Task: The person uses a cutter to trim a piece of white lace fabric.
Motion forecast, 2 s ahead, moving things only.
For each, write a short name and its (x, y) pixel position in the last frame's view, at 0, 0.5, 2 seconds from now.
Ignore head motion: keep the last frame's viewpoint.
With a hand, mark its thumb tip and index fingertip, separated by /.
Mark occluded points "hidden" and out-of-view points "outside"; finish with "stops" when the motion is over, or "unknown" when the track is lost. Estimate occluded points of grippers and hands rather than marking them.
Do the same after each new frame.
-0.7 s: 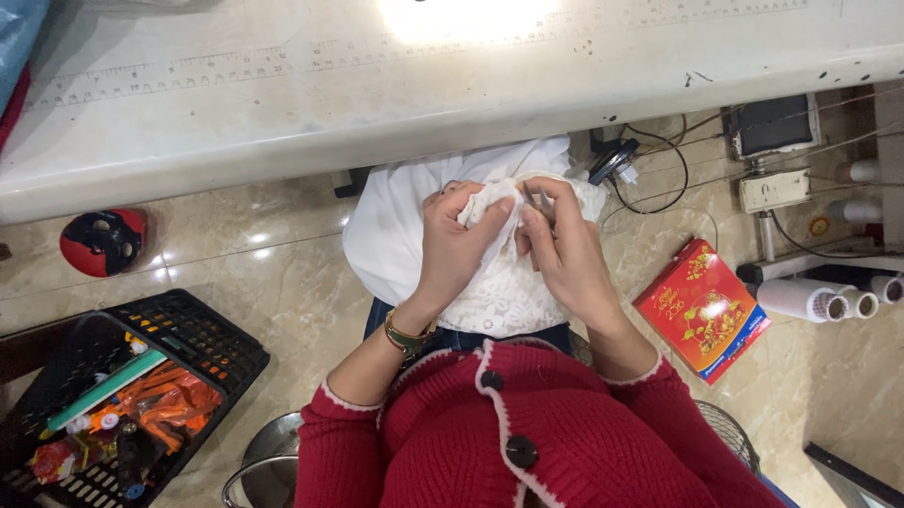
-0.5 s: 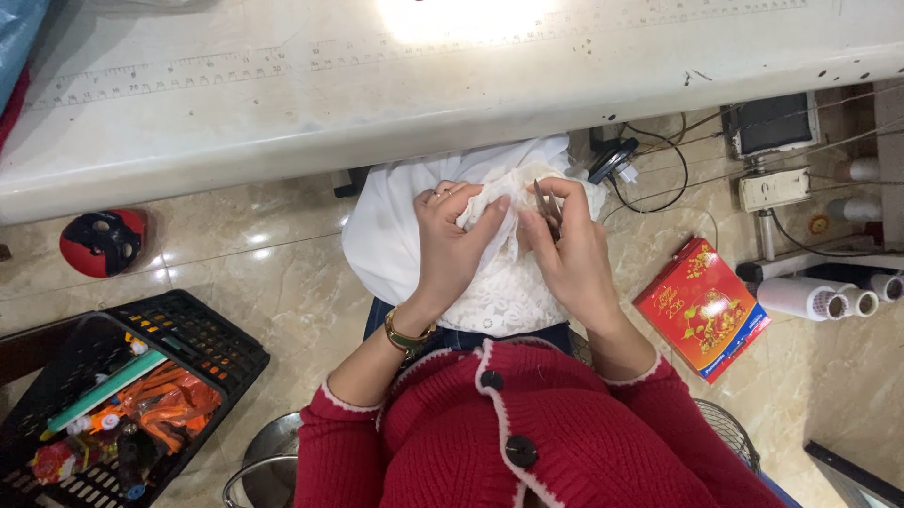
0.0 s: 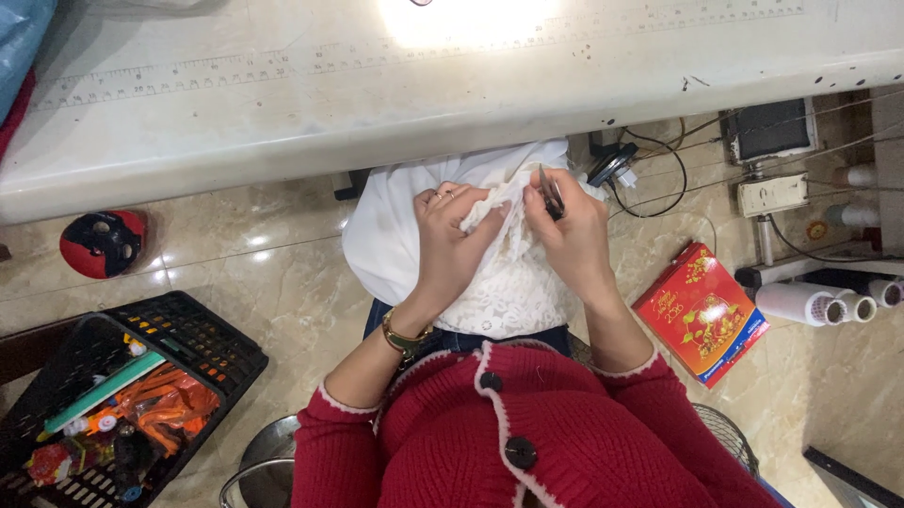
white lace fabric: (501, 251) (487, 228) (506, 254)
left hand: (505, 208)/(498, 202) (541, 330)/(521, 290) (516, 213)/(508, 198)

